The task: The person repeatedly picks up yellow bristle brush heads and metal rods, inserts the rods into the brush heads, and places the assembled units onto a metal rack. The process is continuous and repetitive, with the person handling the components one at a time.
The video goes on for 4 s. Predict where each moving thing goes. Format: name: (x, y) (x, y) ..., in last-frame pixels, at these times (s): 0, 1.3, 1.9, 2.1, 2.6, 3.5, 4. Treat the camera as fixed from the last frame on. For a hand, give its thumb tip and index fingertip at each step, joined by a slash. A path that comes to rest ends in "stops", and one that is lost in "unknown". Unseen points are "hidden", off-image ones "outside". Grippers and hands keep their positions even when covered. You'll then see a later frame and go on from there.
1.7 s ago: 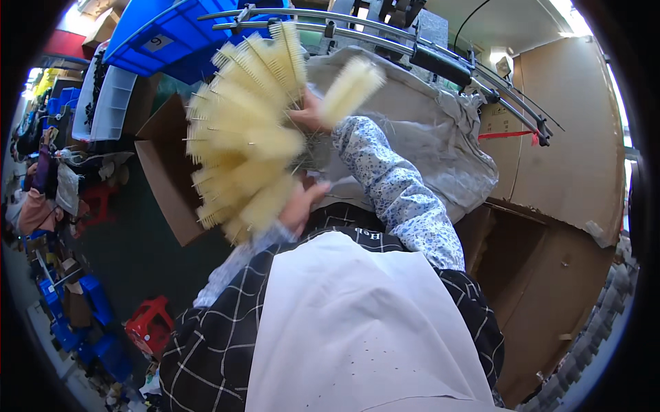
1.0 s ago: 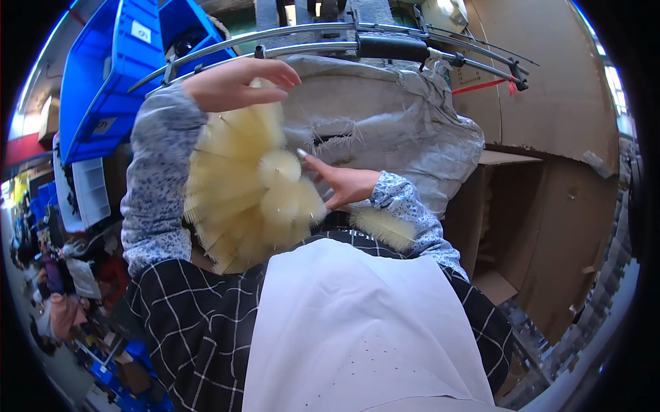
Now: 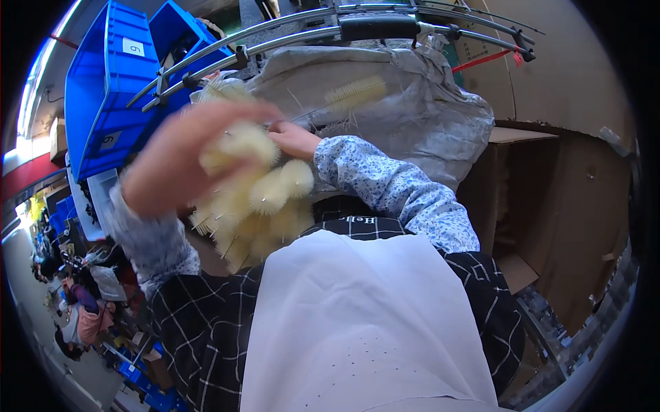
bunch of yellow bottle brushes: (247, 185) (237, 182) (238, 178) (238, 177) (238, 188) (242, 194) (234, 195)
grey-white woven sheet: (376, 115) (376, 115) (354, 124) (348, 123) (352, 121) (360, 122) (358, 136)
left hand: (247, 156)/(274, 124) (262, 137)/(260, 106) (256, 139)/(241, 119) (255, 140)/(257, 111) (239, 164)/(255, 138) (270, 187)/(278, 156) (254, 162)/(268, 125)
right hand: (264, 137)/(265, 139) (333, 111)/(325, 96) (426, 83)/(427, 83) (409, 71)/(412, 70) (425, 73)/(428, 71) (326, 198)/(323, 191) (324, 220)/(327, 215)

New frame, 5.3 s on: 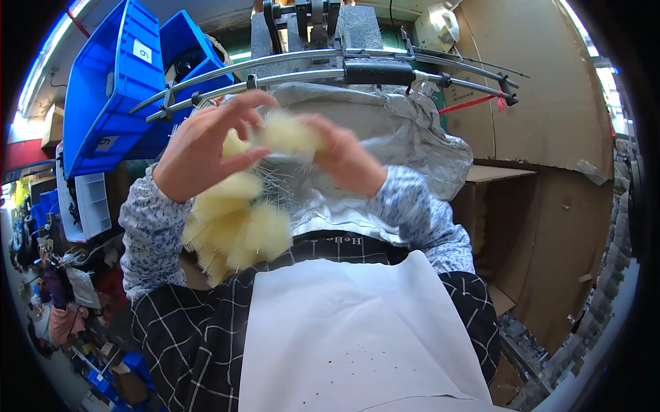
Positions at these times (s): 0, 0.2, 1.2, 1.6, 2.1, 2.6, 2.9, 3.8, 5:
sliding carriage with black grip: (378, 73) (378, 73) (378, 73) (378, 73) (362, 73) (303, 76) (296, 78) (373, 74) (373, 74)
yellow bottle brush: (289, 134) (365, 41) (354, 27) (368, 27) (354, 26) (302, 26) (298, 27) (392, 74) (334, 173)
yellow bottle brush: hidden hidden (208, 134) (200, 146) (206, 150) (207, 150) (222, 148) (247, 136) (353, 28)
left hand: (258, 148)/(264, 105) (229, 128)/(227, 97) (167, 142)/(168, 127) (161, 159)/(156, 144) (168, 157)/(162, 146) (169, 161)/(163, 148) (181, 158)/(182, 144) (205, 128)/(211, 109) (203, 188)/(207, 168)
right hand: (310, 145)/(302, 113) (376, 59)/(368, 44) (370, 33)/(357, 22) (396, 43)/(406, 24) (392, 41)/(392, 27) (339, 38)/(340, 28) (334, 38)/(335, 27) (447, 82)/(440, 70) (372, 35)/(367, 27)

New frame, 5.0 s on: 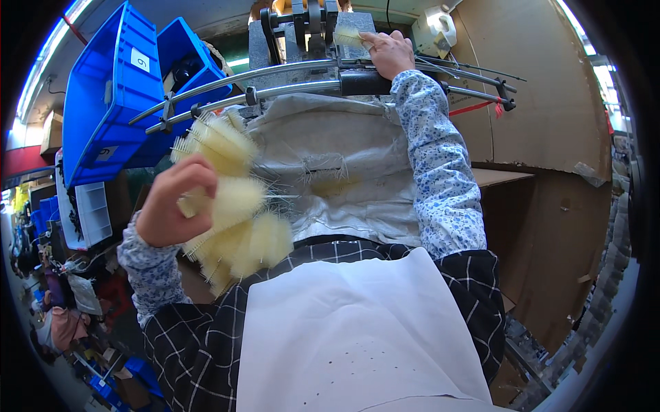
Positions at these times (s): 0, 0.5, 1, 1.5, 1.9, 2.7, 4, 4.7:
sliding carriage with black grip: (367, 82) (367, 82) (351, 81) (288, 90) (367, 81) stops
yellow bottle brush: (349, 36) (362, 33) (342, 32) (289, 36) (355, 32) (343, 193) stops
yellow bottle brush: (227, 199) (237, 185) (221, 183) (238, 186) (213, 181) (308, 167) (345, 36) (347, 36)
yellow bottle brush: hidden hidden hidden hidden hidden hidden (219, 197) (197, 206)
left hand: (206, 208)/(209, 189) (211, 201)/(212, 178) (195, 199)/(190, 175) (211, 197)/(214, 175) (183, 194)/(173, 165) (286, 178)/(296, 146) (202, 212)/(205, 198) (179, 227)/(161, 207)
right hand: (368, 43)/(363, 34) (386, 45)/(394, 23) (379, 47)/(380, 32) (331, 46)/(330, 37) (389, 45)/(389, 35) (335, 166)/(316, 153) (372, 38)/(354, 31) (371, 41)/(355, 31)

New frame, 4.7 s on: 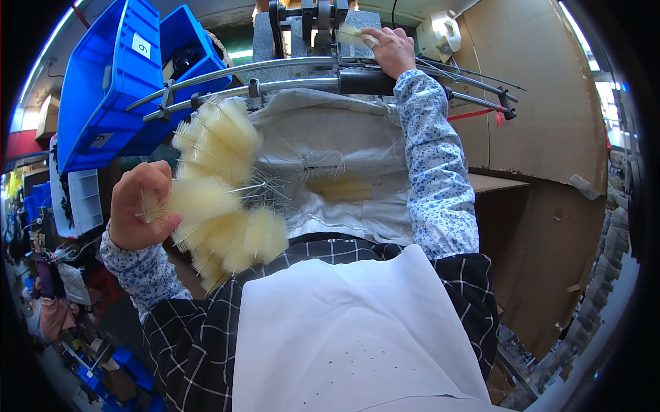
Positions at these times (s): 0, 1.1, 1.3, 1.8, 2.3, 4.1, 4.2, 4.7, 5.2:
sliding carriage with black grip: (368, 81) (345, 81) (306, 82) (349, 79) (372, 82) (372, 82) (372, 82) (317, 82) (339, 81)
yellow bottle brush: (353, 35) (339, 30) (305, 31) (343, 31) (393, 46) (346, 187) stops
yellow bottle brush: (196, 199) (205, 186) (210, 187) (211, 182) (245, 172) (363, 32) (363, 31) (315, 30) (335, 29)
left hand: (176, 219)/(158, 199) (179, 197)/(168, 177) (182, 198)/(172, 177) (174, 191)/(166, 176) (210, 172)/(210, 155) (161, 207)/(155, 185) (160, 205)/(154, 182) (158, 205)/(151, 182) (167, 200)/(162, 179)
right hand: (376, 41)/(361, 31) (376, 46)/(376, 32) (343, 44)/(345, 32) (387, 47)/(384, 34) (438, 66)/(431, 59) (393, 44)/(396, 27) (398, 49)/(403, 34) (355, 42)/(354, 33) (374, 46)/(373, 34)

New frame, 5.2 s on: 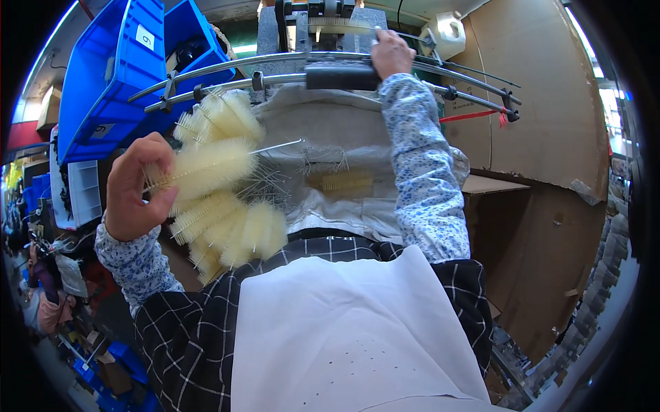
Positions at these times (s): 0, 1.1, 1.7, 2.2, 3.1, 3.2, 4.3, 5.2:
sliding carriage with black grip: (342, 77) (370, 79) (370, 79) (370, 79) (292, 79) (308, 78) (377, 78) (377, 78)
yellow bottle brush: (339, 26) (348, 185) (348, 185) (348, 185) (348, 185) (348, 185) hidden hidden
yellow bottle brush: (209, 167) (338, 55) (357, 32) (367, 28) (299, 25) (309, 25) (350, 187) (350, 187)
yellow bottle brush: hidden hidden (223, 162) (202, 159) (220, 151) (220, 149) (301, 129) (362, 32)
left hand: (168, 191)/(163, 169) (229, 151)/(232, 116) (209, 172)/(222, 147) (178, 164)/(188, 137) (175, 155)/(179, 121) (175, 159)/(180, 125) (262, 140)/(273, 115) (190, 203)/(197, 183)
right hand: (378, 43)/(378, 32) (364, 72)/(352, 56) (375, 40)/(366, 27) (391, 40)/(396, 21) (337, 38)/(339, 28) (345, 41)/(347, 31) (344, 131)/(326, 121) (383, 43)/(374, 31)

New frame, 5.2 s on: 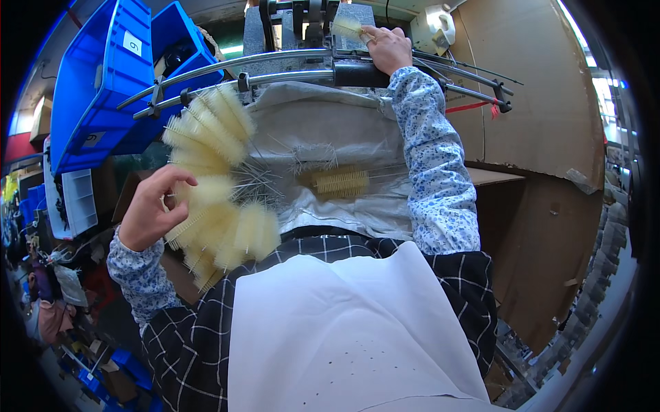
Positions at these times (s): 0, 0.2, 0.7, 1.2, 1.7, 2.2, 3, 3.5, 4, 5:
sliding carriage with black grip: (363, 73) (363, 73) (363, 73) (312, 73) (329, 73) (374, 73) (365, 74) (365, 74) (365, 74) (284, 78)
yellow bottle brush: (350, 29) (345, 25) (361, 25) (308, 21) (326, 23) (369, 26) (337, 179) stops
yellow bottle brush: (206, 191) (193, 185) (180, 175) (180, 180) (190, 170) (208, 153) (359, 32) (348, 29) (360, 25) (288, 24)
yellow bottle brush: hidden hidden hidden hidden hidden hidden hidden (224, 148) (200, 137) (210, 140)
left hand: (180, 205)/(187, 185) (162, 192)/(166, 172) (144, 187)/(139, 162) (143, 189)/(140, 162) (145, 175)/(145, 153) (158, 144)/(168, 125) (211, 138)/(216, 108) (202, 147)/(216, 125) (163, 146)/(176, 111) (172, 147)/(188, 111)
right hand: (371, 39)/(362, 28) (370, 32)/(360, 21) (396, 44)/(402, 29) (347, 37)/(348, 26) (360, 38)/(359, 29) (415, 34)/(410, 30) (383, 42)/(374, 27) (375, 37)/(361, 25) (389, 37)/(393, 19) (326, 37)/(329, 25)

